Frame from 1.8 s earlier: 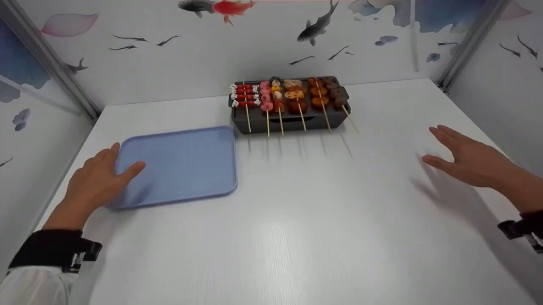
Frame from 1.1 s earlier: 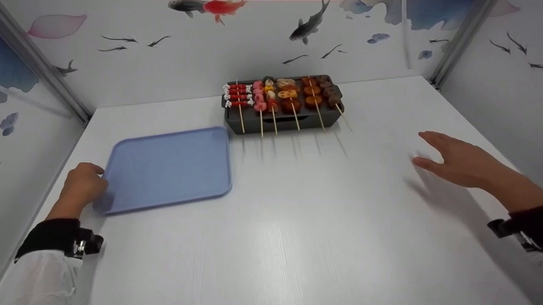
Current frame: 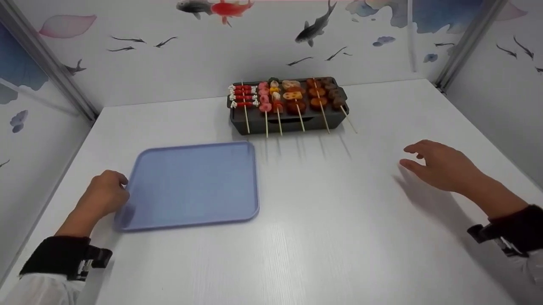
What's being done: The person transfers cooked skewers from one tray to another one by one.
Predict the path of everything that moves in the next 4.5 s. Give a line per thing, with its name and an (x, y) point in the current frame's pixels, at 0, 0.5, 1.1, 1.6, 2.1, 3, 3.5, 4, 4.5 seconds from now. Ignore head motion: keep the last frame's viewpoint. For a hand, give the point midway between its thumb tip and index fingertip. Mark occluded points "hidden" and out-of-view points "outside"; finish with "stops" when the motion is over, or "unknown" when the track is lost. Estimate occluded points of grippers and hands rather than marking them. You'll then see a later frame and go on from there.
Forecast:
blue plastic tray: (192, 185) (203, 186) (220, 186) (236, 185) (254, 184) (281, 184) (294, 183) (300, 182) (301, 183)
left hand: (130, 188) (140, 190) (158, 191) (175, 188) (191, 189) (219, 197) (225, 195) (231, 195) (240, 197)
right hand: (406, 159) (386, 161) (368, 166) (341, 171) (331, 192) (353, 194) (364, 191) (369, 190) (370, 190)

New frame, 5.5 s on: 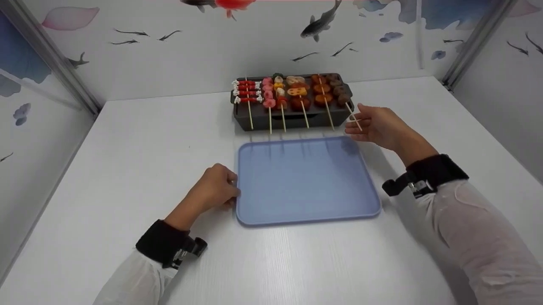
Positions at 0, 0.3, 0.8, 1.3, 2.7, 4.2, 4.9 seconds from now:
brown meatball skewer: (339, 90) (339, 90) (342, 89) (344, 86) (358, 159) (357, 165) (357, 165)
right hand: (355, 114) (347, 114) (356, 109) (358, 111) (373, 200) (378, 183) (346, 116)

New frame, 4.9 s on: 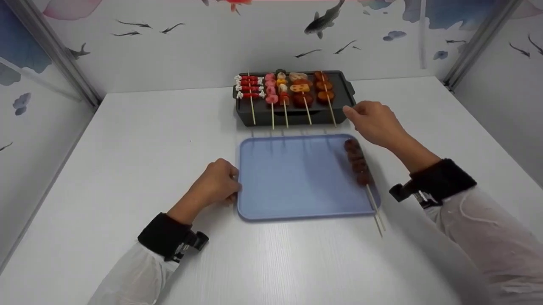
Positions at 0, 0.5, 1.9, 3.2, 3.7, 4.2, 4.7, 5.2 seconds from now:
skewer of three orange-brown round slices: (324, 86) (324, 86) (331, 82) (347, 149) (345, 159) (344, 162) stops
right hand: (348, 114) (332, 108) (339, 114) (359, 187) (357, 195) (359, 206) (359, 210) (354, 211)

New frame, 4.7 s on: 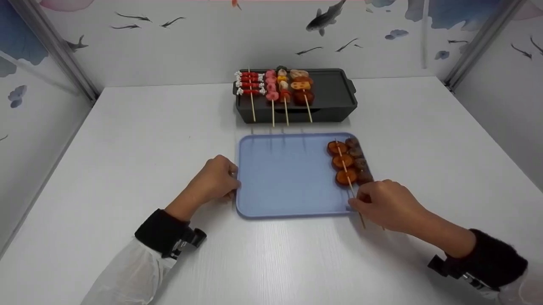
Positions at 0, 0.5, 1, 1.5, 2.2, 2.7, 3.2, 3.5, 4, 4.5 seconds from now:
lotus root and mixed slice skewer: (301, 85) (301, 85) (301, 85) (301, 85) (301, 85) (301, 85) (301, 85) (304, 80) (310, 79) (320, 88)
right hand: (358, 209) (354, 210) (358, 194) (336, 142) (315, 108) (308, 109) (307, 109) (309, 108) (318, 110) (329, 124)

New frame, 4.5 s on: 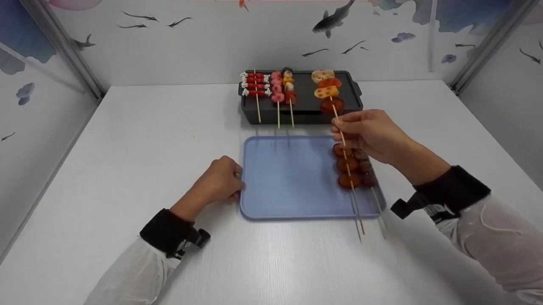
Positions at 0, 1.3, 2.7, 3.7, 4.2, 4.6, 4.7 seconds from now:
lotus root and mixed slice skewer: (327, 90) (327, 158) (324, 166) stops
left hand: (247, 185) (249, 183) (248, 182) (248, 184) (248, 185) (245, 152) (250, 139)
right hand: (335, 126) (339, 199) (353, 184) (382, 191) stops

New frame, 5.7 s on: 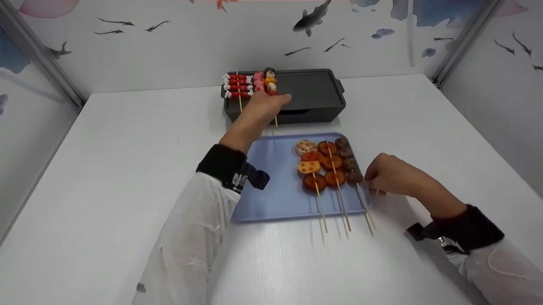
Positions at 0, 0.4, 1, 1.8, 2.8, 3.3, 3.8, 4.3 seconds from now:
colorful mixed vegetable skewer: (271, 84) (271, 84) (280, 84) (285, 81) (291, 104) (288, 140) (290, 157) (291, 163)
left hand: (283, 99) (290, 105) (286, 104) (293, 100) (302, 144) (305, 180) (306, 196) (306, 201)

